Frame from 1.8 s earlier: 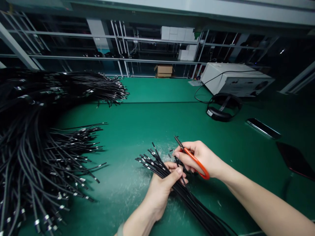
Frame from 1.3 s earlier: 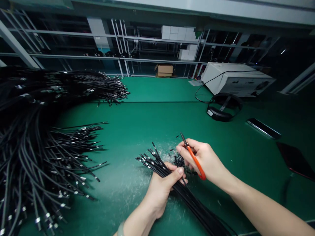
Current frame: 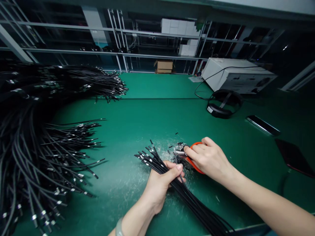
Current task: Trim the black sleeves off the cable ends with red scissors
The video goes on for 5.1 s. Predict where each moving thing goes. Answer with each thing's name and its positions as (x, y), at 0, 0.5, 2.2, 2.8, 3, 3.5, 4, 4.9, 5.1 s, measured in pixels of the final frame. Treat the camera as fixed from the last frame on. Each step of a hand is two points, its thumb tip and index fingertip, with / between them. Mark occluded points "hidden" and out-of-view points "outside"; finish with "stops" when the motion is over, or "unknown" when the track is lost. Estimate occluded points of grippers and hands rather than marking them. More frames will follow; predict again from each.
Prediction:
red scissors: (192, 158) (193, 161) hidden (189, 147) (193, 155) (199, 160) (191, 171) (197, 169) (194, 167)
left hand: (180, 166)/(179, 171) (181, 166)/(179, 169) (180, 166)/(180, 163) (180, 167)/(181, 168) (180, 167)/(180, 168) (180, 168)/(181, 168) (178, 167)/(178, 172) (179, 167)/(181, 172) (179, 167)/(181, 171)
right hand: (190, 152)/(189, 153) (188, 153)/(193, 158) unknown

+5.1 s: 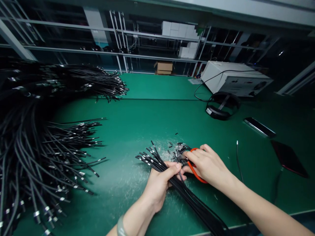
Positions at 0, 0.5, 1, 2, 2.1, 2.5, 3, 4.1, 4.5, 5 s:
red scissors: (194, 166) (193, 162) (193, 165) (198, 160) (195, 163) (192, 170) (197, 163) (196, 162) (193, 164) (195, 162)
left hand: (180, 165)/(182, 169) (181, 166)/(181, 169) (181, 166)/(180, 169) (182, 167)/(182, 170) (183, 168)/(181, 171) (183, 169)/(180, 172) (182, 168)/(181, 171) (183, 168)/(179, 171) (184, 169)/(178, 172) (185, 170)/(178, 171)
right hand: (183, 166)/(186, 158) (186, 159)/(190, 158) (186, 161)/(195, 161) (181, 153)/(182, 160) (179, 156)/(180, 161) (182, 161)/(186, 166) (188, 161)/(187, 153) (185, 157)/(184, 151) (180, 160)/(180, 151) (182, 158)/(180, 148)

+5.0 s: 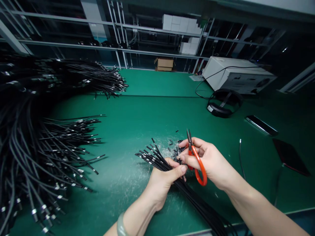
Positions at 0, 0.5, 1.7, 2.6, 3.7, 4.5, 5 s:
red scissors: (197, 160) (198, 159) (201, 154) (194, 160) (196, 161) (201, 157) (203, 157)
left hand: (186, 168)/(179, 169) (186, 168)/(181, 170) (187, 164)/(187, 164) (184, 162)/(183, 163) (185, 163)/(182, 165) (185, 163)/(185, 165) (188, 163)/(187, 165)
right hand: (183, 156)/(181, 146) (183, 155)/(182, 146) (188, 149)/(185, 143) (188, 156)/(187, 155) (191, 153)/(191, 157) (185, 150)/(183, 157) (186, 153)/(186, 156)

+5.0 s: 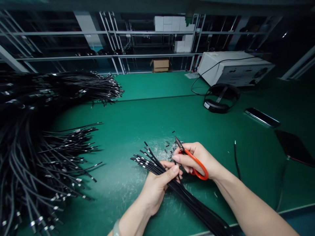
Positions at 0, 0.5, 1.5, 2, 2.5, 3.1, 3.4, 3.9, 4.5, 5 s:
red scissors: (192, 159) (190, 159) (185, 159) (183, 168) (189, 167) (186, 169) (184, 166) (191, 167) (188, 165) (187, 163)
bundle of black cables: (174, 187) (166, 191) (165, 194) (167, 193) stops
left hand: (178, 167)/(178, 169) (166, 169)/(165, 161) (169, 172)/(169, 174) (170, 171)/(170, 172) (168, 171)/(169, 171) (168, 170)/(171, 171) (168, 170)/(170, 171) (168, 170)/(170, 170) (170, 172)/(169, 170) (169, 172)/(170, 169)

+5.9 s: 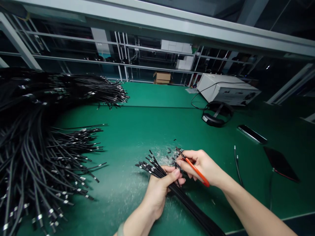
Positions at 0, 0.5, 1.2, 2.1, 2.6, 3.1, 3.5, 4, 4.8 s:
red scissors: (193, 168) (196, 172) (191, 167) (190, 174) (192, 172) (198, 175) (264, 174) (176, 172) (180, 177)
bundle of black cables: (175, 189) (174, 190) (175, 189) (174, 189) (174, 190) (177, 190) (176, 189) (181, 192) (181, 192)
single black cable: hidden hidden hidden hidden hidden hidden (260, 209) (253, 181) (253, 181)
left hand: (178, 171)/(175, 170) (178, 170)/(178, 170) (178, 170)/(178, 171) (177, 169)/(179, 169) (178, 169)/(179, 168) (180, 174)/(182, 170) (175, 173)/(173, 166) (182, 184)/(185, 174) (183, 182)/(184, 173)
right hand: (178, 163)/(180, 168) (185, 167)/(188, 163) (187, 161)/(187, 162) (186, 165)/(187, 168) (183, 161)/(187, 166) (184, 159)/(185, 158) (268, 165)/(265, 163) (163, 171)/(163, 164) (179, 172)/(170, 164)

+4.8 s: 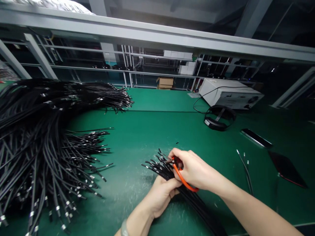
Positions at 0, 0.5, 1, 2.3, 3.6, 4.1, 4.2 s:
red scissors: (181, 176) (181, 154) (188, 158) (187, 167) (192, 172) (191, 165) (191, 165)
left hand: (184, 181)/(185, 172) (180, 171)/(180, 174) (179, 171)/(178, 175) (176, 169)/(177, 170) (177, 170)/(177, 172) (177, 169)/(178, 169) (178, 169)/(178, 169)
right hand: (180, 171)/(172, 164) (170, 150)/(171, 145) (178, 154)/(181, 152) (181, 163)/(178, 160) (184, 168)/(191, 167) (178, 160)/(177, 164) (177, 161)/(178, 165)

